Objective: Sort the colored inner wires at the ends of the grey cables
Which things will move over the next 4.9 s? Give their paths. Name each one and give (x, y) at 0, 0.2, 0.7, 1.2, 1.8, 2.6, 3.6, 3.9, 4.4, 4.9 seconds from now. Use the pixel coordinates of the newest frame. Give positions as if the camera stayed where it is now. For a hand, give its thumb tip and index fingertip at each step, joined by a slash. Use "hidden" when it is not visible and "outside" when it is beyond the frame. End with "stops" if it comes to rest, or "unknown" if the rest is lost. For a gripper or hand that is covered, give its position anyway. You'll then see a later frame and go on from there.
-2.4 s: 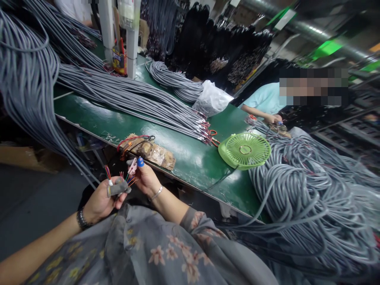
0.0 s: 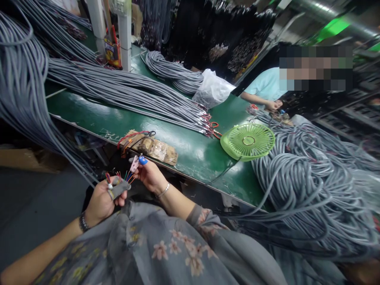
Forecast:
left hand: (130, 185)/(125, 189) (130, 185)/(123, 187) (133, 189)/(126, 192) (133, 188)/(127, 191) (134, 182)/(129, 187) (137, 183)/(131, 187) (138, 181)/(132, 186) (135, 183)/(130, 187) (132, 180)/(125, 183) (132, 179)/(126, 183)
right hand: (137, 153)/(132, 163) (139, 154)/(133, 165) (125, 182)/(131, 180) (126, 182)/(132, 182) (139, 159)/(133, 168) (142, 150)/(132, 162) (136, 154)/(133, 162) (138, 151)/(132, 163) (138, 154)/(135, 163) (141, 152)/(137, 164)

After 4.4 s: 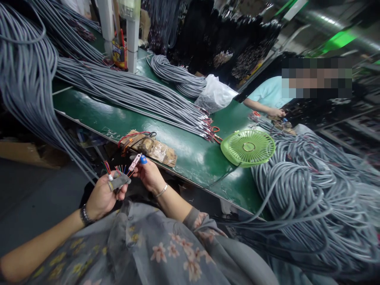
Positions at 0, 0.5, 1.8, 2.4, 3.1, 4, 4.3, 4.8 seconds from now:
left hand: (130, 178)/(123, 182) (130, 178)/(125, 181) (130, 181)/(123, 183) (134, 187)/(127, 191) (131, 180)/(126, 183) (134, 179)/(129, 182) (133, 180)/(128, 185) (129, 179)/(126, 185)
right hand: (138, 153)/(134, 162) (141, 152)/(136, 164) (139, 155)/(130, 166) (124, 180)/(130, 179) (140, 155)/(132, 166) (140, 152)/(133, 162) (143, 153)/(133, 165) (139, 157)/(133, 166)

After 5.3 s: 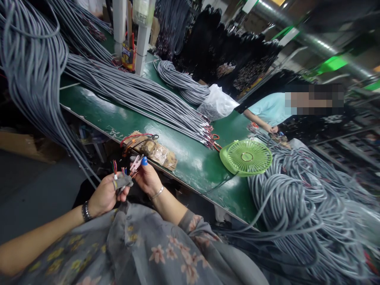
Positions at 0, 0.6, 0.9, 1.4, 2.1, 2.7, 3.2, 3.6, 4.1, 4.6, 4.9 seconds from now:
grey cable ends with colored inner wires: (121, 176) (121, 182) (120, 184) (115, 180) (120, 175) (118, 181) (118, 181) (116, 181) (115, 181) (117, 182) (118, 182)
left hand: (134, 178)/(128, 183) (133, 190)/(125, 193) (133, 190)/(125, 195) (128, 183)/(123, 187) (133, 179)/(128, 182) (130, 187)/(126, 190) (130, 187)/(125, 192) (129, 186)/(124, 190) (129, 185)/(124, 189) (130, 187)/(125, 189) (129, 190)/(123, 191)
right hand: (141, 153)/(131, 162) (128, 184)/(130, 183) (127, 184)/(130, 184) (131, 178)/(133, 181) (139, 151)/(130, 160) (128, 181)/(129, 179) (125, 181)/(130, 180) (126, 179)/(129, 179) (128, 180)/(128, 180) (133, 169)/(130, 176) (122, 181)/(129, 181)

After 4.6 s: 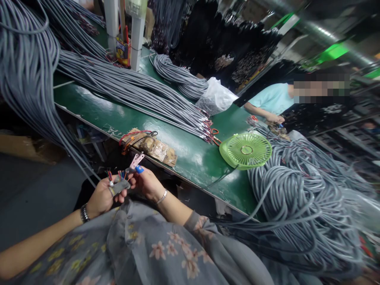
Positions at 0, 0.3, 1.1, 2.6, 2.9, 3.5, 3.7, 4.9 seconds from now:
left hand: (131, 184)/(125, 187) (129, 187)/(124, 189) (130, 183)/(124, 187) (131, 177)/(124, 182) (126, 179)/(121, 180) (130, 179)/(125, 180) (127, 180)/(121, 181) unknown
right hand: (133, 167)/(131, 173) (123, 178)/(130, 179) (124, 175)/(130, 177) (143, 148)/(132, 160) (138, 150)/(132, 161) (138, 150)/(132, 159) (142, 150)/(132, 161) (135, 170)/(137, 176)

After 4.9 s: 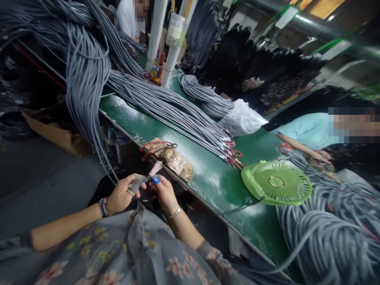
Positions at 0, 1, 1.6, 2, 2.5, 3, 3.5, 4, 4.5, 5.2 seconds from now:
grey cable ends with colored inner wires: (138, 180) (142, 189) (143, 189) (139, 183) (141, 185) (141, 184) (141, 191) (144, 180) stops
right hand: (151, 176)/(151, 182) (148, 184)/(147, 184) (142, 184)/(148, 184) (144, 184)/(149, 186) (146, 183)/(149, 185) (148, 182)/(147, 184) (155, 172)/(157, 178) (156, 160)/(147, 169) (160, 153)/(149, 163) (155, 160)/(150, 168)

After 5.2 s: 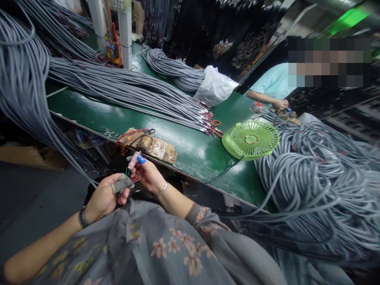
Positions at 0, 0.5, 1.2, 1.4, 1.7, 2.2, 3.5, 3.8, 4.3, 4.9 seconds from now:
left hand: (135, 182)/(127, 187) (135, 179)/(129, 184) (132, 182)/(125, 185) (132, 180)/(125, 183) (133, 179)/(126, 183) (134, 181)/(129, 184) (137, 189)/(133, 194) (136, 188)/(131, 193) stops
right hand: (134, 153)/(131, 163) (137, 150)/(130, 161) (136, 150)/(130, 161) (136, 153)/(131, 163) (138, 150)/(130, 162) (136, 150)/(130, 157) (131, 182)/(134, 181) (127, 180)/(134, 179) (128, 182)/(129, 178) (129, 178)/(134, 180)

